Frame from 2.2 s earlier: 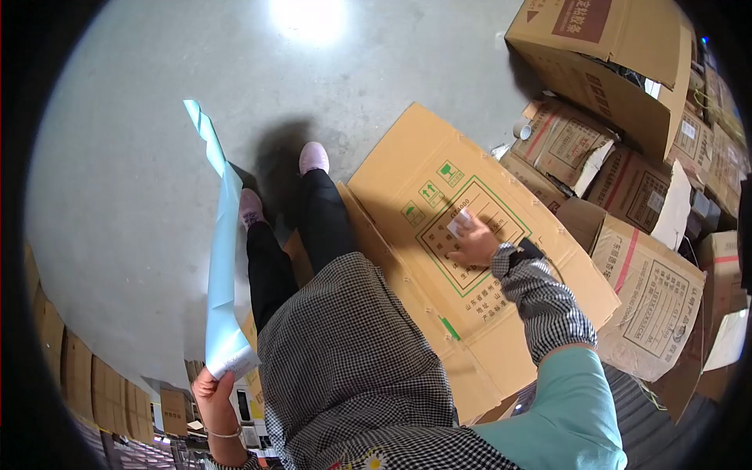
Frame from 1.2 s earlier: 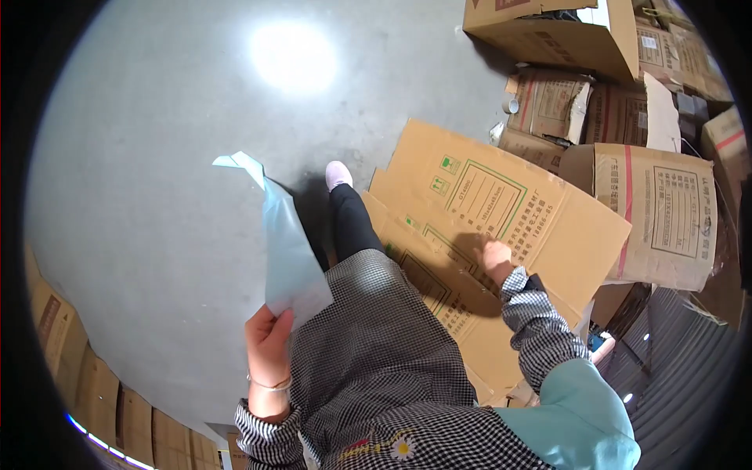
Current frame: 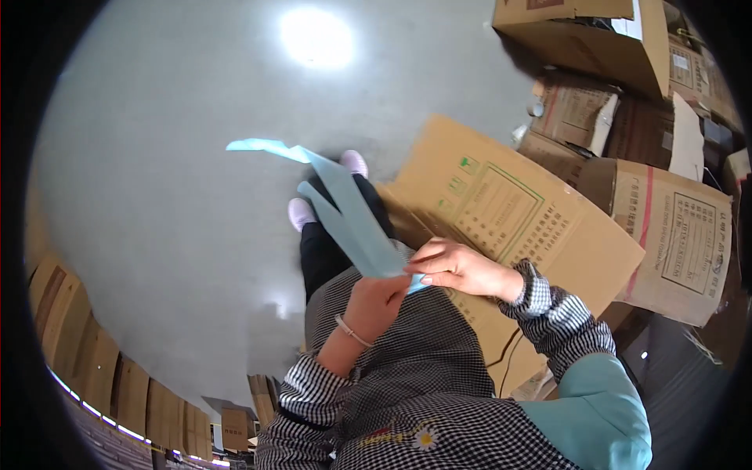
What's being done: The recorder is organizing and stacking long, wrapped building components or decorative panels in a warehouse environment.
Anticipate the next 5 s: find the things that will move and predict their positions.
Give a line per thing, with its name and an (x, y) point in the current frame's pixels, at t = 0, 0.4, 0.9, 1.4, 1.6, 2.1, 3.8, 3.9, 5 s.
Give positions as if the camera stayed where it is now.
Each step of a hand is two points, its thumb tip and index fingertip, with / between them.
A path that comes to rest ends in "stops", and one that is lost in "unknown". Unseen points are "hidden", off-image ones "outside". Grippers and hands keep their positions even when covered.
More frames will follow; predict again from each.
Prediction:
light blue label backing strip: (347, 211) (359, 221) (326, 231) (324, 226) (322, 224) (319, 255) outside stops
white adhesive label: (414, 277) (479, 184) (479, 207) (488, 201) (493, 200) (491, 209) hidden hidden hidden
left hand: (406, 289)/(408, 283) (353, 313)/(357, 305) (335, 324)/(335, 315) (328, 316)/(330, 306) (327, 314)/(330, 305) (339, 353)/(345, 346) outside/(204, 465) outside/(208, 467) (192, 469)/(193, 466)
right hand: (426, 287)/(410, 271) (486, 190)/(483, 184) (493, 211)/(483, 205) (489, 232)/(482, 215) (478, 243)/(475, 214) (549, 193)/(565, 173) outside outside outside

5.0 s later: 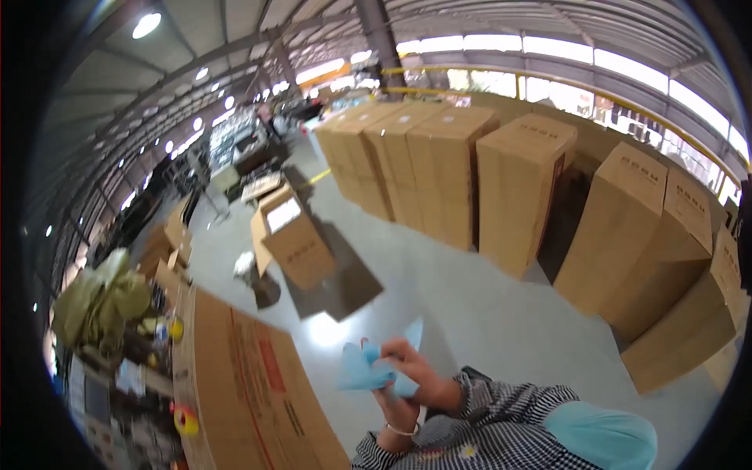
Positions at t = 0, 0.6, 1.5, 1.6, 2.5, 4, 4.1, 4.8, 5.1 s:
light blue label backing strip: (376, 369) (413, 169) (304, 139) (297, 135) (269, 124) (340, 81) (343, 79) hidden hidden
left hand: (394, 378)/(383, 357) (415, 175)/(411, 167) (307, 138)/(305, 138) (297, 135)/(293, 135) (267, 123)/(263, 123) (310, 108)/(311, 108) (312, 108)/(312, 109) (311, 110)/(311, 110) (294, 124)/(292, 125)
right hand: (389, 369)/(384, 351) (413, 160)/(415, 160) (305, 136)/(303, 140) (302, 131)/(298, 134) (268, 126)/(267, 124) (339, 82)/(340, 82) (343, 79)/(344, 78) (338, 121)/(340, 118) (321, 131)/(323, 133)

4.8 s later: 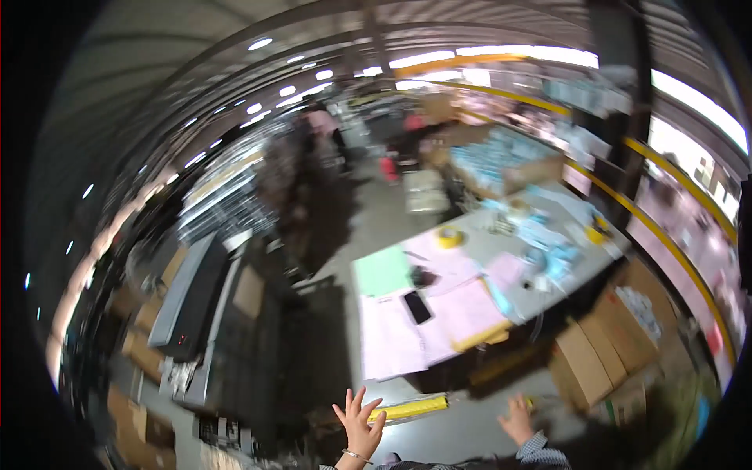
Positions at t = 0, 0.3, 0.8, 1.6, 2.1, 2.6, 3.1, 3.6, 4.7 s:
left hand: (384, 415)/(381, 405) (293, 438)/(289, 432) (261, 388)/(262, 383) (266, 251)/(266, 250) (315, 194)/(316, 192) (311, 194)/(310, 196) (316, 169)/(315, 172) (331, 150)/(331, 153) (317, 134)/(316, 136)
right hand: (499, 418)/(511, 398) (420, 428)/(426, 419) (328, 372)/(334, 367) (312, 221)/(314, 221) (361, 196)/(364, 199) (336, 154)/(337, 155) (354, 137)/(355, 138) (336, 127)/(336, 127) (324, 116)/(323, 117)

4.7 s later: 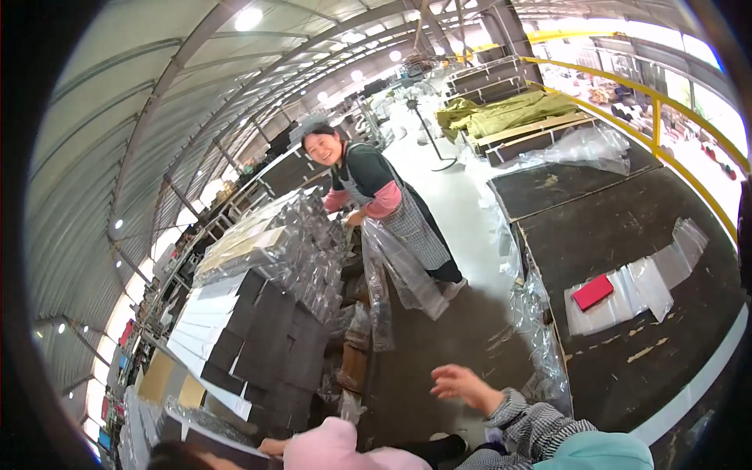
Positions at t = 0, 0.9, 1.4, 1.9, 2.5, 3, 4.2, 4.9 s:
left hand: (394, 463)/(391, 460) (420, 401)/(415, 405) (418, 441)/(411, 447) outside outside (279, 469)/(267, 468) (175, 434)/(161, 434) outside
right hand: (439, 381)/(434, 375) (439, 261)/(439, 265) (395, 316)/(394, 323) (384, 371)/(382, 377) (423, 310)/(422, 313) (434, 267)/(433, 272) (418, 300)/(418, 306) (406, 409)/(408, 413)

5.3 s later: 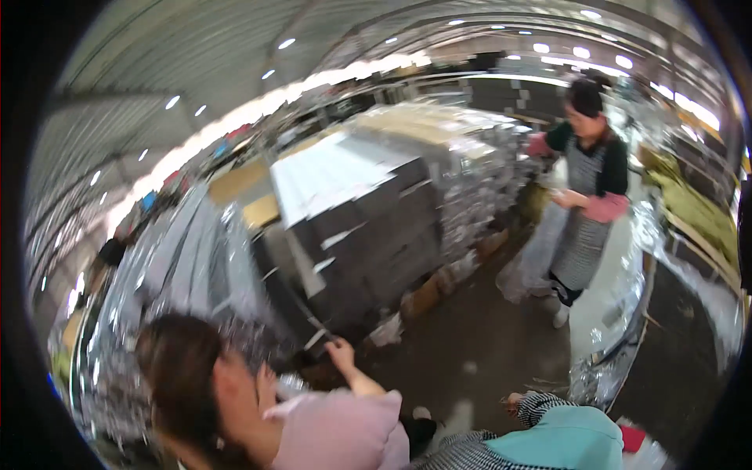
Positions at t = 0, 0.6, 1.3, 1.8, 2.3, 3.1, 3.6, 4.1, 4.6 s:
left hand: (331, 419)/(326, 416) outside unknown
right hand: (513, 413)/(509, 413) (335, 431)/(337, 434) (281, 456)/(284, 457) (179, 452)/(181, 453) (168, 454)/(170, 454) (119, 431)/(120, 430) (89, 403)/(86, 398) (81, 385)/(76, 379) (87, 411)/(84, 409)

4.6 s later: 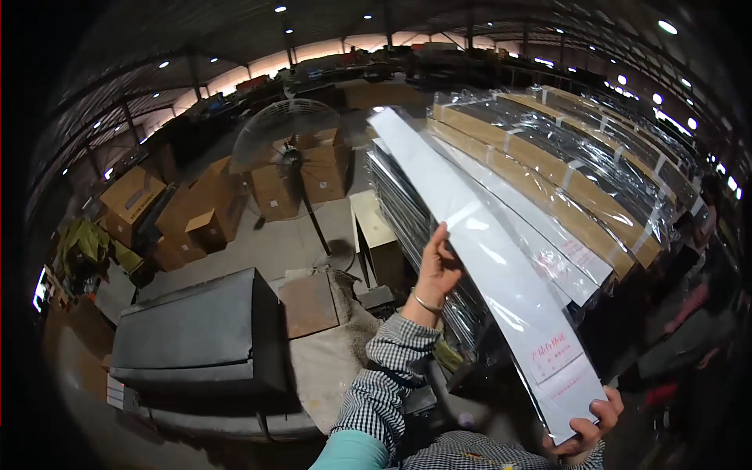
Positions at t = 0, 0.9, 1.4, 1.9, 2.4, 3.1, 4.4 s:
long wrapped bundle of white-topped panels: (493, 264) (451, 313) (413, 285) (409, 262) (399, 295) (439, 309) (484, 398)
long wrapped bundle of white-topped panels: (468, 224) (468, 224) (468, 224) (468, 224) (468, 224) (494, 243) (489, 367)
left hand: (442, 223)/(458, 223) (434, 297)/(434, 291) (412, 272)/(424, 269) (402, 250)/(418, 250) (377, 268)/(389, 265) (450, 322)/(438, 313) (482, 408)/(477, 411)
right hand: (550, 429)/(573, 416) (590, 327)/(589, 319) (547, 253)/(535, 249) (490, 283)/(483, 281) (535, 301)/(531, 286) (593, 361)/(597, 326) (607, 376)/(592, 355)

